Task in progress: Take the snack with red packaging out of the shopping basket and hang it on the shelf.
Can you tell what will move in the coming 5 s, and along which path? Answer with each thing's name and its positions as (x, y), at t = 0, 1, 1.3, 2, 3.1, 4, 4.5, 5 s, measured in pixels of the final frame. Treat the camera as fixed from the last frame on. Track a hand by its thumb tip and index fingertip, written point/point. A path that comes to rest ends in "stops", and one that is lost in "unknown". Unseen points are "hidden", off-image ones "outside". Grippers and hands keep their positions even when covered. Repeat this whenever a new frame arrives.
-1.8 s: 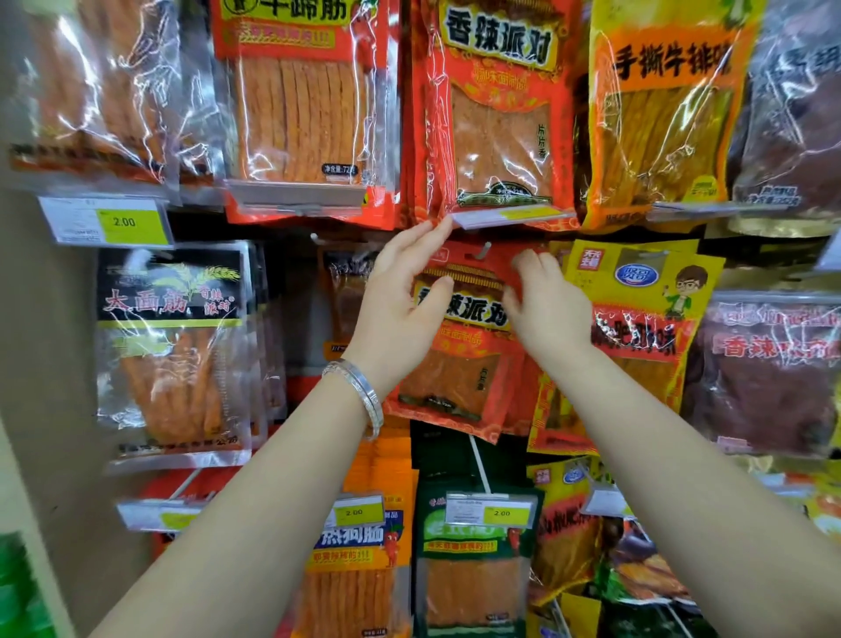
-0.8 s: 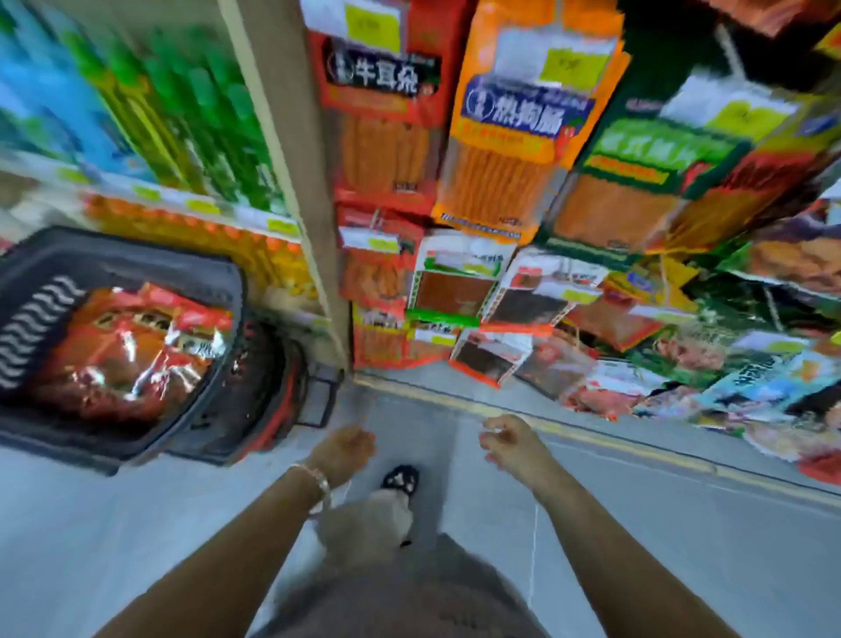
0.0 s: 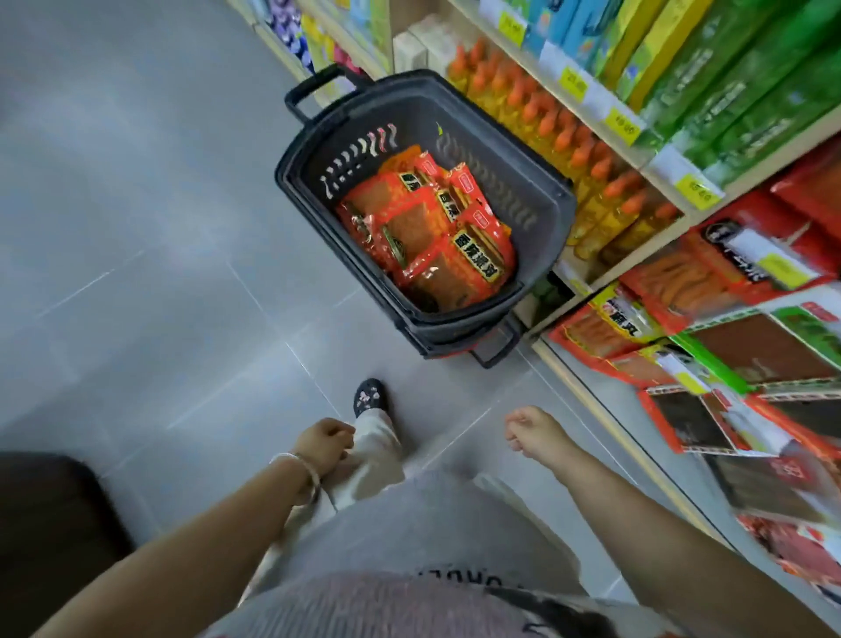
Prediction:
red spicy snack packet: (456, 270) (454, 271) (458, 273) (420, 190) (405, 154) (739, 350) outside hidden
red spicy snack packet: (420, 224) (420, 224) (420, 224) hidden (456, 225) outside hidden hidden
left hand: (344, 438)/(352, 436) (396, 212)/(401, 209) (396, 216)/(404, 214) (397, 165)/(390, 183) (387, 119)/(386, 137) (813, 255)/(794, 277) unknown
right hand: (511, 425)/(504, 423) (480, 243)/(496, 222) (484, 230)/(493, 232) (454, 157)/(467, 150) (491, 219)/(483, 232) outside unknown

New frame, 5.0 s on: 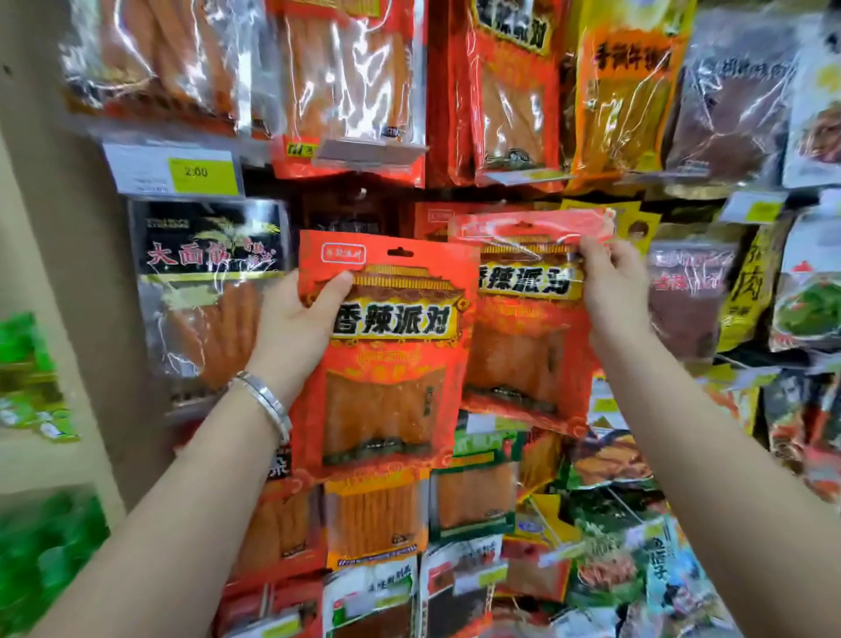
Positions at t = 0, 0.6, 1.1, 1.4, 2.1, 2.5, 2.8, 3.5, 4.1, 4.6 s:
red spicy snack packet: (384, 358) (441, 317) (482, 314) (519, 313) (519, 296) (479, 289) (467, 286) (457, 281) (454, 366) hidden
red spicy snack packet: (526, 320) (523, 298) (526, 208) hidden hidden hidden hidden hidden hidden hidden
left hand: (347, 271)/(355, 275) (406, 241)/(411, 247) (443, 237)/(448, 247) (461, 228)/(441, 193) (501, 226)/(489, 170) (449, 314)/(442, 281) (433, 327)/(421, 288) (426, 332)/(416, 310) outside unknown
right hand: (579, 237)/(595, 261) (543, 223)/(541, 236) (555, 220)/(530, 239) (558, 214)/(551, 232) (550, 208)/(546, 235) (517, 303)/(523, 269) (488, 324)/(485, 286) (477, 317)/(476, 288) outside outside

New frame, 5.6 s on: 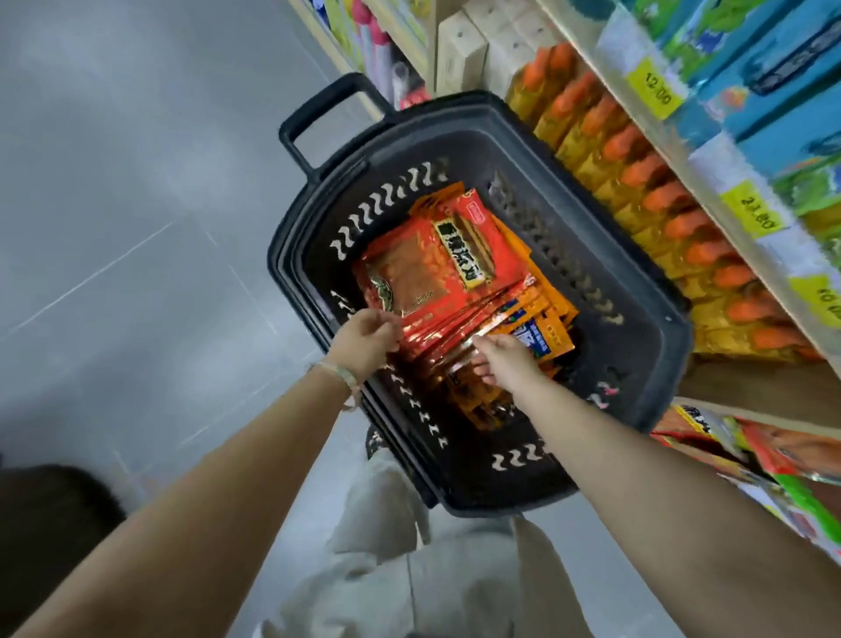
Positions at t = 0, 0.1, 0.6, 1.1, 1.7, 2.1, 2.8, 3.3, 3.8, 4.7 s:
red spicy snack packet: (431, 267) (431, 267) (439, 273) (480, 302) (356, 303) (361, 292) (438, 310) outside hidden hidden
red spicy snack packet: hidden hidden hidden (418, 210) (451, 252) (468, 279) (578, 399) outside hidden hidden
left hand: (389, 321)/(402, 320) (386, 307)/(397, 308) (393, 310)/(401, 311) (414, 241)/(399, 244) (349, 215)/(345, 219) (354, 214)/(351, 216) (439, 230)/(414, 256) outside unknown
right hand: (474, 334)/(474, 341) (470, 320)/(468, 329) (464, 296)/(474, 308) (525, 286)/(529, 290) (476, 280)/(469, 298) (478, 303)/(488, 312) (601, 426)/(576, 413) outside unknown

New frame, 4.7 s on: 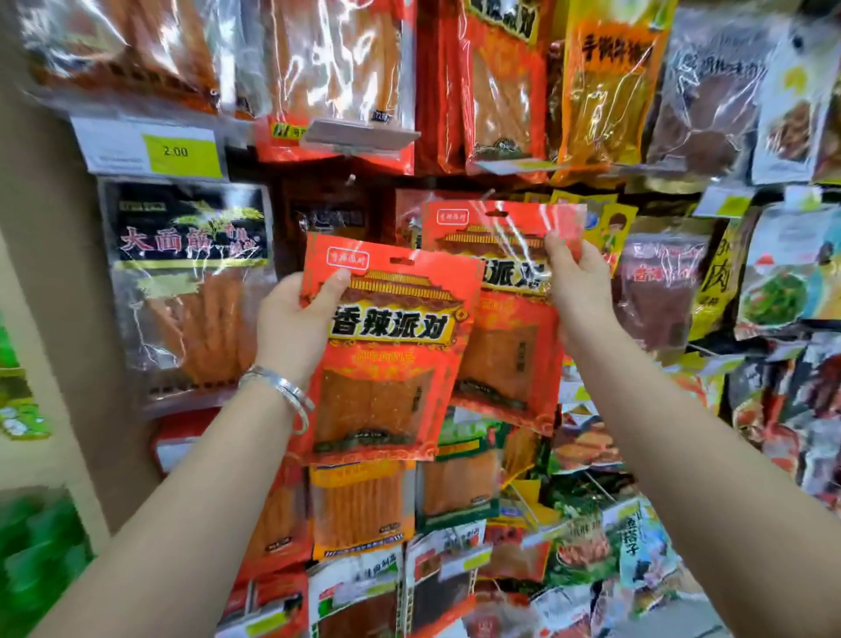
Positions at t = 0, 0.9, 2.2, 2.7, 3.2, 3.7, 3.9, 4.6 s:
red spicy snack packet: (384, 353) (458, 313) (514, 278) (489, 274) (460, 274) (475, 268) (482, 279) hidden
red spicy snack packet: (506, 313) (499, 281) hidden hidden hidden hidden hidden hidden
left hand: (347, 265)/(348, 287) (412, 232)/(410, 248) (494, 231)/(473, 158) (472, 291)/(466, 227) (436, 329)/(427, 273) (439, 324)/(429, 290) (396, 392)/(399, 375) unknown
right hand: (547, 233)/(535, 250) (497, 230)/(507, 247) (527, 192)/(525, 211) (515, 258)/(554, 210) (470, 296)/(465, 261) (461, 301)/(456, 280) (434, 350)/(432, 339) outside

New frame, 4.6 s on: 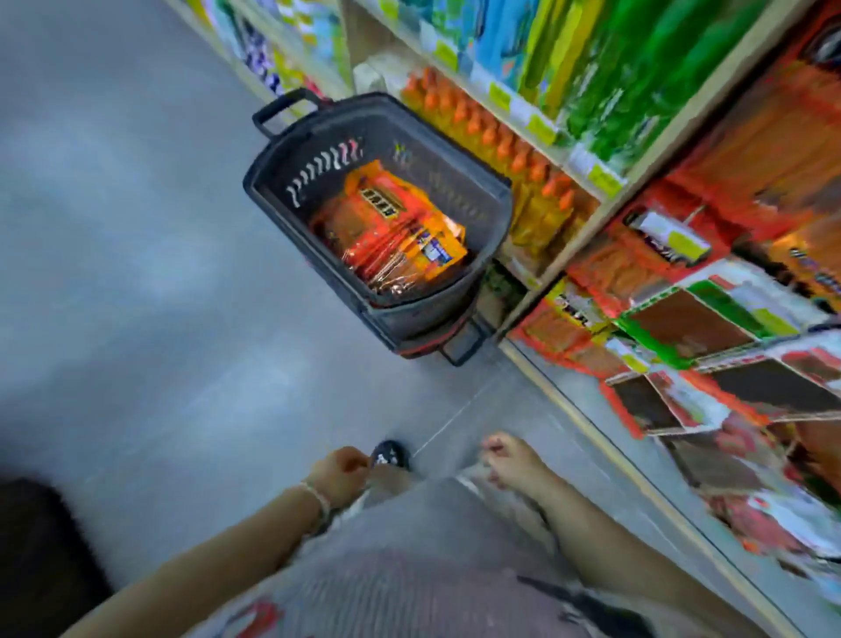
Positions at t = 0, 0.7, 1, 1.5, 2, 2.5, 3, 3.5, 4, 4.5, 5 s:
red spicy snack packet: (365, 221) (365, 221) (365, 221) (371, 219) (399, 222) (354, 196) (336, 195) (342, 171) (412, 153) (618, 239) outside
red spicy snack packet: hidden hidden hidden hidden (356, 167) (376, 195) (394, 220) (399, 201) (482, 211) (690, 468) outside
left hand: (367, 473)/(370, 470) (358, 289)/(365, 286) (347, 214)/(351, 212) (334, 201)/(335, 205) (332, 195)/(337, 197) (331, 147)/(328, 165) (323, 162)/(319, 167) (328, 135)/(326, 156) (389, 131)/(376, 147) (676, 155)/(658, 168) unknown
right hand: (483, 458)/(479, 454) (425, 273)/(418, 270) (408, 232)/(406, 235) (388, 216)/(393, 234) (412, 208)/(408, 213) (382, 178)/(377, 183) (402, 217)/(403, 230) (416, 203)/(411, 204) (487, 214)/(476, 239) (836, 467)/(797, 461) unknown

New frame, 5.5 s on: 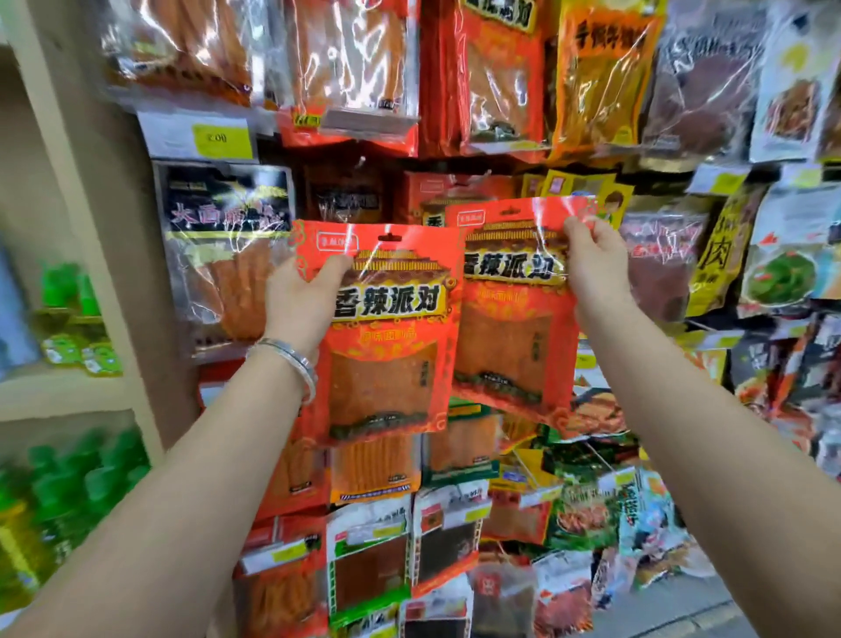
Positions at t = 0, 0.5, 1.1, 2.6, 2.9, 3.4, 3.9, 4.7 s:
red spicy snack packet: (381, 332) (424, 297) (444, 288) (461, 252) (468, 257) hidden hidden hidden
red spicy snack packet: (515, 309) (509, 259) (495, 214) hidden hidden hidden hidden hidden
left hand: (350, 250)/(355, 255) (397, 228)/(393, 240) (418, 225)/(422, 242) (473, 202)/(471, 151) (439, 305)/(453, 285) outside outside outside
right hand: (565, 219)/(563, 240) (532, 190)/(547, 198) (520, 205)/(531, 207) (490, 243)/(497, 193) (481, 307)/(488, 275) outside outside outside

